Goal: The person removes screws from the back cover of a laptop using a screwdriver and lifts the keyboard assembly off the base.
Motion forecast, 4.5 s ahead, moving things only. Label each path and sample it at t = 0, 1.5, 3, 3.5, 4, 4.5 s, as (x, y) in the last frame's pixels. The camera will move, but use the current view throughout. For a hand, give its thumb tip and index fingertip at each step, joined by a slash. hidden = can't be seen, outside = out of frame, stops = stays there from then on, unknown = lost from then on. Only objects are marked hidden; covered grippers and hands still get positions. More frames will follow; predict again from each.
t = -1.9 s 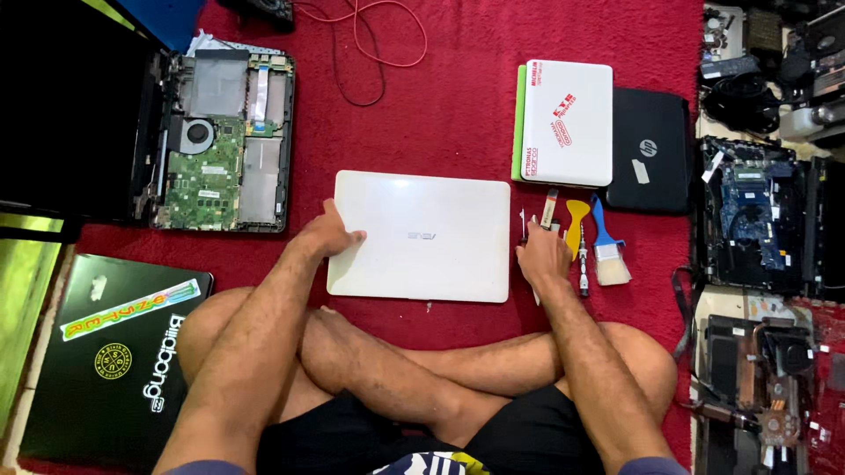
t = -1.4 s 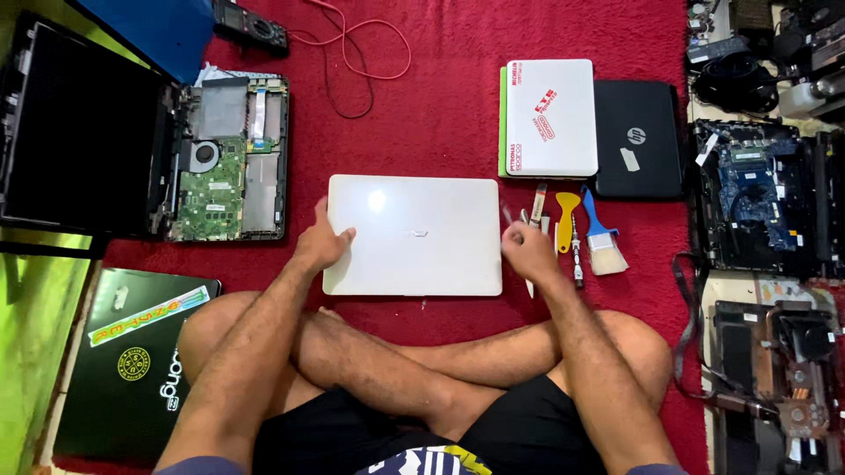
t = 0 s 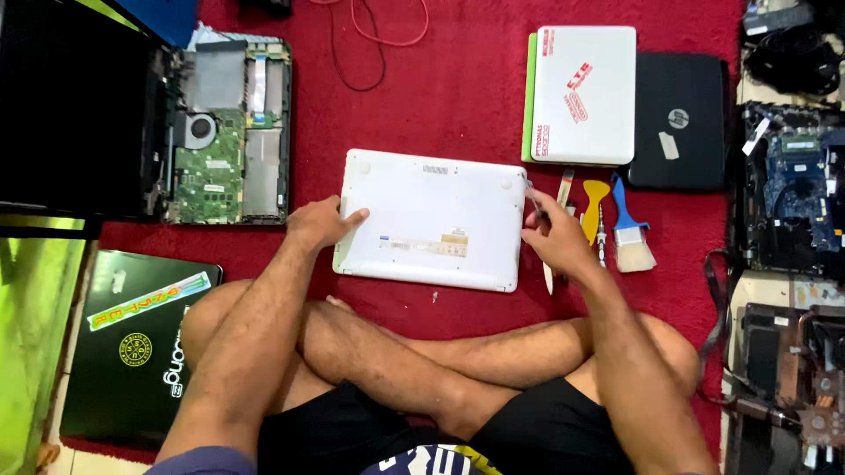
black-handled screwdriver: (536, 203) (529, 294) (552, 286) (549, 287) (546, 292) (541, 290)
left hand: (367, 213)/(339, 214) (366, 229)/(340, 208) (512, 281)/(521, 269) (516, 291)/(522, 274) (520, 291)/(523, 278) (521, 291)/(524, 283)
right hand: (529, 228)/(526, 198) (528, 305)/(531, 302) (544, 303)/(550, 283) (547, 290)/(550, 286) (543, 300)/(550, 287) (535, 299)/(552, 278)

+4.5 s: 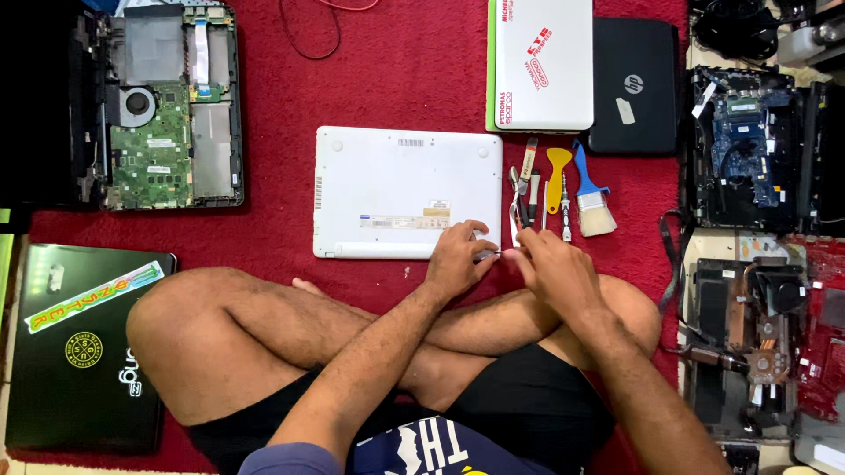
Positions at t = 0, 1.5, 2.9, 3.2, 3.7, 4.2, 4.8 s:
black-handled screwdriver: (512, 252) (448, 238) (444, 239) (450, 239) (446, 236) (449, 240) (457, 241)
left hand: (493, 259)/(495, 251) (281, 195)/(285, 200) (277, 163)/(281, 167) (304, 173)/(305, 172) (311, 188)/(316, 183) stops
right hand: (507, 263)/(522, 241) (450, 238)/(463, 243) (451, 240)/(462, 246) (458, 240)/(471, 240) (453, 239)/(452, 231) (467, 241)/(451, 231) (460, 245)/(460, 241)

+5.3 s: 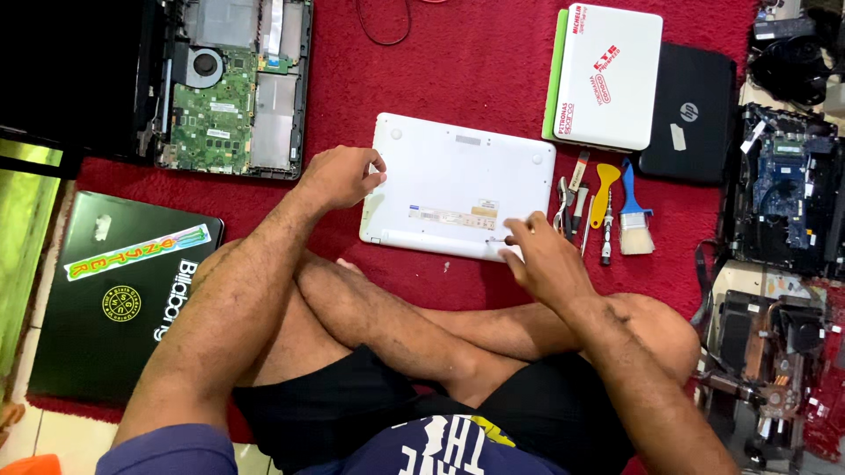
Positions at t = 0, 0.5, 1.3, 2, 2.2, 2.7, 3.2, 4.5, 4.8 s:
black-handled screwdriver: (508, 240) (506, 236) (506, 236) (485, 219) (466, 201) (446, 224) (428, 227) (416, 220) (417, 223)
left hand: (377, 176)/(379, 172) (378, 177)/(381, 172) (378, 179)/(381, 172) (410, 210)/(417, 200) (406, 205)/(407, 204) (337, 174)/(330, 177) (326, 170)/(326, 177) (342, 174)/(349, 179) (351, 176)/(354, 173)
right hand: (508, 253)/(503, 234) (505, 248)/(512, 232) (508, 250)/(507, 235) (489, 228)/(496, 214) (467, 208)/(470, 193) (449, 226)/(448, 221) (433, 226)/(446, 233) (421, 225)/(422, 215) (439, 237)/(423, 221)

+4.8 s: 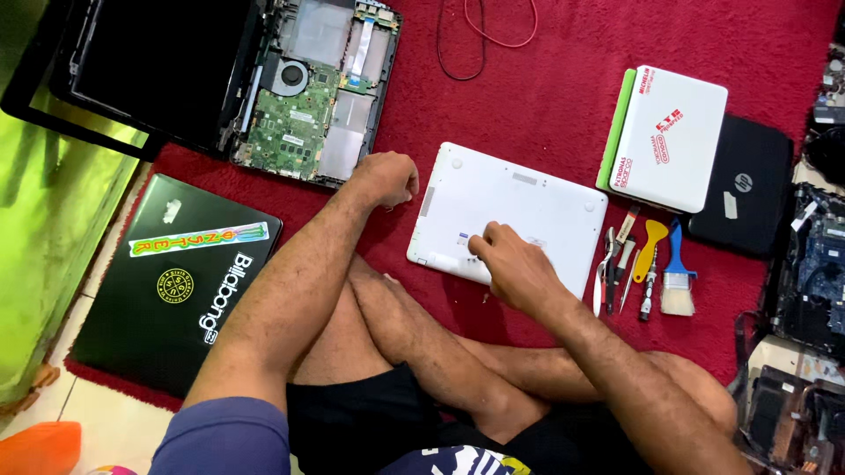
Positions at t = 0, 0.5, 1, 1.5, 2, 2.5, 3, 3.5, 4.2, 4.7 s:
left hand: (410, 197)/(412, 194) (412, 198)/(412, 196) (413, 197)/(412, 195) (422, 203)/(432, 202) (418, 202)/(429, 199) stops

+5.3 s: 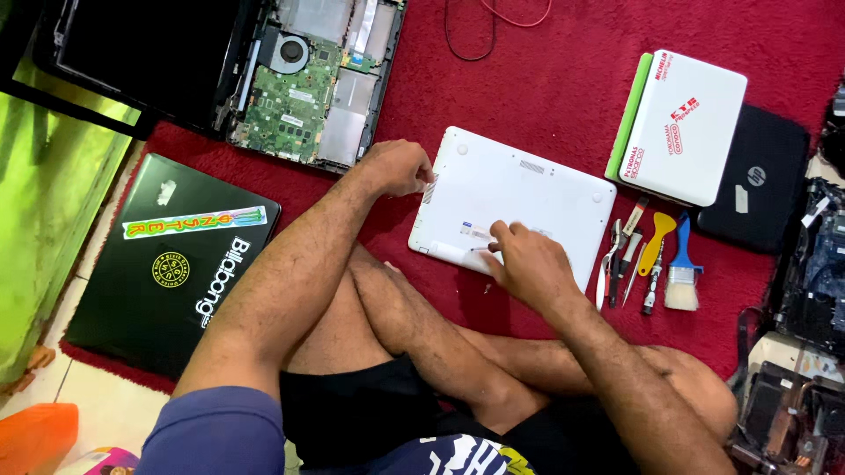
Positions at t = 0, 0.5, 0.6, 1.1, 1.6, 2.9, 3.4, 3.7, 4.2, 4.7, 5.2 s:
black-handled screwdriver: (491, 247) (488, 247) (488, 246) (509, 209) (479, 164) (446, 132) (445, 138) (448, 153) (450, 152) (452, 144) (453, 145)
left hand: (425, 185)/(431, 181) (424, 186)/(433, 183) (424, 187)/(433, 182) (451, 219)/(459, 210) (434, 173)/(433, 174) (386, 168)/(387, 163) (413, 157)/(413, 152) (419, 168)/(420, 164) (423, 164)/(424, 161) stops
right hand: (490, 260)/(497, 240) (496, 250)/(497, 245) (499, 252)/(497, 246) (510, 218)/(512, 207) (485, 164)/(488, 156) (452, 147)/(450, 144) (457, 144)/(457, 144) (464, 151)/(461, 143) (452, 159)/(462, 140) (451, 140)/(458, 139) (457, 140)/(448, 132)

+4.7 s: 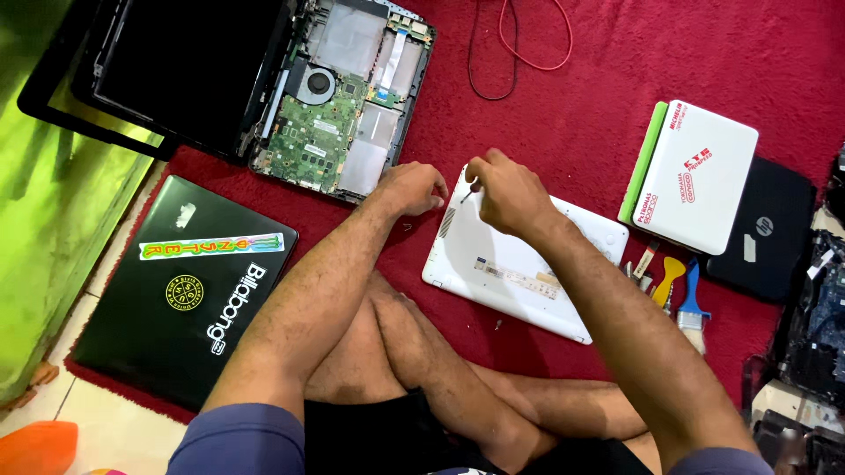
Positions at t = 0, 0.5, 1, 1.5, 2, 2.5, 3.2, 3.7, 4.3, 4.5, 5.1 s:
black-handled screwdriver: (474, 187) (476, 190) (479, 189) (473, 191) (473, 190) (478, 188) (499, 162) (475, 161) (482, 155) stops
left hand: (442, 201)/(444, 199) (445, 203)/(446, 198) (445, 203)/(447, 198) (450, 204)/(452, 200) (448, 206)/(451, 200) (447, 204)/(452, 198) (407, 206)/(406, 207) (411, 199)/(407, 200) (442, 205)/(434, 204) (446, 204)/(443, 200) (448, 203)/(458, 184)
right hand: (474, 184)/(480, 183) (479, 185)/(471, 177) (482, 201)/(482, 179) (480, 195)/(484, 181) (478, 191)/(481, 181) (484, 196)/(480, 189) (504, 164)/(504, 159) (483, 161)/(483, 158) (489, 157)/(482, 136) (487, 154)/(491, 139) (485, 161)/(498, 144)

